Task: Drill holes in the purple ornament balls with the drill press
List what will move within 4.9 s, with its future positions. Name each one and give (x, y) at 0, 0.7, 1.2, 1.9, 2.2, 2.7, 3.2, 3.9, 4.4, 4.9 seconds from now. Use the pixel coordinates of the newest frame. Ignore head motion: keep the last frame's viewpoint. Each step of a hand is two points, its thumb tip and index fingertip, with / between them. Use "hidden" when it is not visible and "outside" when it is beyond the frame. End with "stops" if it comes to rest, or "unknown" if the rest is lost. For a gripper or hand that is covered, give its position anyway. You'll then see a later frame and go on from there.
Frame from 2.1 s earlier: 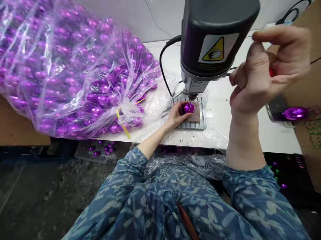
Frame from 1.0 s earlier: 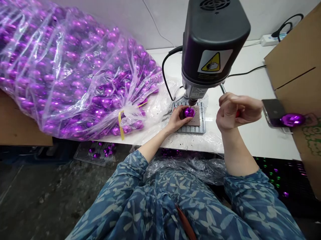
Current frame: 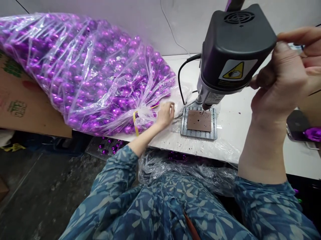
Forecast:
shiny purple ornament ball: hidden hidden (171, 90) (182, 114) (191, 115) (196, 115) (200, 118) stops
drill press lever with red knob: (281, 72) (282, 73) (280, 73) (283, 77) (283, 77) (283, 78) (282, 78) (276, 93) (264, 105) (255, 113)
left hand: (175, 106)/(177, 107) (176, 95)/(174, 89) (174, 94)/(175, 87) (181, 109)/(181, 107) (192, 115)/(188, 110) (198, 117)/(193, 110) (202, 124)/(201, 113) stops
right hand: (273, 35)/(271, 39) (276, 37)/(269, 43) (277, 38)/(273, 46) (278, 45)/(271, 47) (277, 44)/(274, 47) (281, 48)/(270, 47) (279, 52)/(270, 49) (271, 69)/(263, 67) (258, 88)/(257, 86) (253, 105)/(250, 99)

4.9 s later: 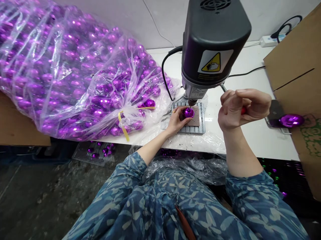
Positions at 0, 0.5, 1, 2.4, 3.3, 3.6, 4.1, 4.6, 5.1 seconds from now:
shiny purple ornament ball: (189, 113) (188, 114) (187, 145) hidden hidden hidden hidden hidden hidden
shiny purple ornament ball: (150, 104) (150, 104) (150, 104) (178, 112) (186, 111) (188, 113) stops
drill press lever with red knob: (237, 105) (235, 105) (260, 60) (259, 64) (258, 64) (259, 64) (257, 66) (246, 93) (238, 103)
left hand: (193, 118)/(188, 108) (193, 118)/(188, 108) (193, 152)/(190, 142) (181, 114)/(176, 104) (187, 118)/(186, 106) (190, 119)/(189, 107) (192, 116)/(189, 107) stops
right hand: (234, 97)/(231, 91) (235, 96)/(229, 92) (244, 27)/(246, 30) (248, 27)/(247, 33) (245, 32)/(247, 34) (244, 30)/(246, 34) (247, 30)/(244, 38) (245, 73)/(239, 72) (232, 97)/(227, 89)

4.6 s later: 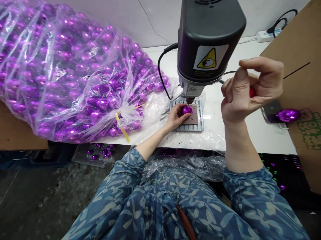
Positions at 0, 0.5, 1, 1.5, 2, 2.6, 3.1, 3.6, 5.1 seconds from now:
shiny purple ornament ball: (187, 110) (187, 110) (187, 110) (183, 140) hidden hidden hidden hidden hidden
drill press lever with red knob: (243, 89) (235, 99) (232, 101) (257, 50) (256, 51) (257, 50) (255, 54) (256, 52) (255, 56)
left hand: (191, 114)/(187, 106) (191, 114)/(186, 106) (191, 114)/(187, 106) (191, 144)/(186, 135) (159, 106)/(161, 106) (159, 81)/(158, 76) (164, 95)/(164, 83) (165, 103)/(162, 98) (182, 112)/(177, 105)
right hand: (240, 69)/(235, 68) (229, 94)/(224, 86) (224, 93)/(219, 86) (241, 12)/(244, 15) (241, 14)/(246, 17) (248, 9)/(244, 22) (247, 13)/(244, 22) (242, 18)/(244, 24) (245, 19)/(242, 24)

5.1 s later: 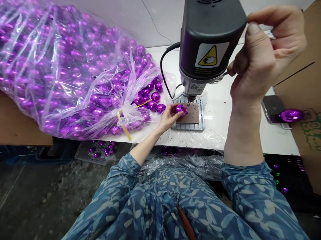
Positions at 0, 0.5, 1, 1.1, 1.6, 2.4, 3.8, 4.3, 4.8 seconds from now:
shiny purple ornament ball: (181, 109) (184, 108) (188, 110) (188, 110) (188, 110) (188, 110) hidden hidden hidden
shiny purple ornament ball: (161, 108) (161, 108) (161, 108) (161, 108) (161, 108) (161, 108) (163, 105) (166, 103) (178, 108)
drill press lever with red knob: (256, 54) (256, 55) (256, 56) (255, 55) (253, 71) (233, 99) (254, 53) (253, 55) (254, 56)
left hand: (183, 111)/(178, 104) (187, 112)/(185, 102) (192, 115)/(187, 105) (193, 116)/(188, 105) (192, 116)/(188, 105) (192, 116)/(188, 105) (162, 110)/(168, 104) (159, 94)/(165, 96) (179, 106)/(173, 105)
right hand: (246, 17)/(244, 23) (247, 14)/(241, 25) (246, 19)/(241, 25) (244, 19)/(241, 26) (245, 41)/(240, 42) (229, 93)/(224, 91) (242, 12)/(241, 19) (248, 17)/(243, 21) (249, 21)/(243, 24)

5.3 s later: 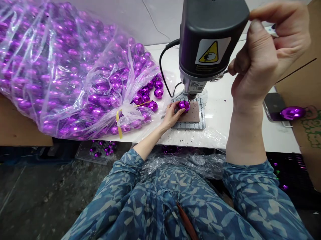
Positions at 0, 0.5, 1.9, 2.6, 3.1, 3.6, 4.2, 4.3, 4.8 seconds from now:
shiny purple ornament ball: (184, 106) (187, 108) (188, 108) (189, 108) (180, 156) hidden hidden hidden hidden
shiny purple ornament ball: (159, 93) (159, 93) (159, 93) (159, 93) (159, 93) (158, 92) (180, 109) (181, 107) (186, 108)
drill press lever with red knob: (257, 52) (257, 52) (237, 94) (256, 66) (255, 50) (256, 50) (257, 52) stops
left hand: (185, 109)/(181, 102) (188, 114)/(185, 104) (190, 115)/(188, 103) (190, 114)/(187, 103) (182, 165)/(183, 157) (163, 96)/(161, 88) (181, 112)/(180, 103) (183, 110)/(181, 102) (189, 114)/(186, 103)
right hand: (252, 15)/(243, 20) (253, 16)/(243, 19) (238, 82)/(234, 77) (254, 41)/(250, 39) (247, 9)/(246, 18) (244, 13)/(248, 18) (247, 16)/(247, 19) (246, 16)/(246, 20) (246, 19)/(247, 23)

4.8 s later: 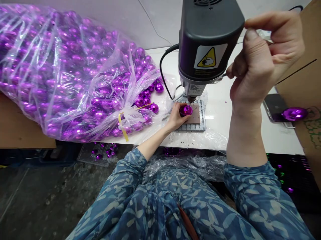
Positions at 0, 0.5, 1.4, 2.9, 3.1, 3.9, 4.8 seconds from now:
shiny purple ornament ball: (153, 108) (153, 108) (153, 108) (153, 108) (152, 107) (183, 109) (189, 110)
drill press lever with red knob: (254, 57) (254, 58) (240, 93) hidden (252, 55) (253, 58) (252, 60)
left hand: (190, 116)/(187, 105) (193, 116)/(188, 104) (193, 117)/(187, 106) (172, 132)/(173, 129) (159, 110)/(158, 107) (185, 109)/(182, 104) (192, 116)/(189, 106)
right hand: (241, 25)/(243, 30) (245, 25)/(242, 29) (237, 75)/(234, 73) unknown

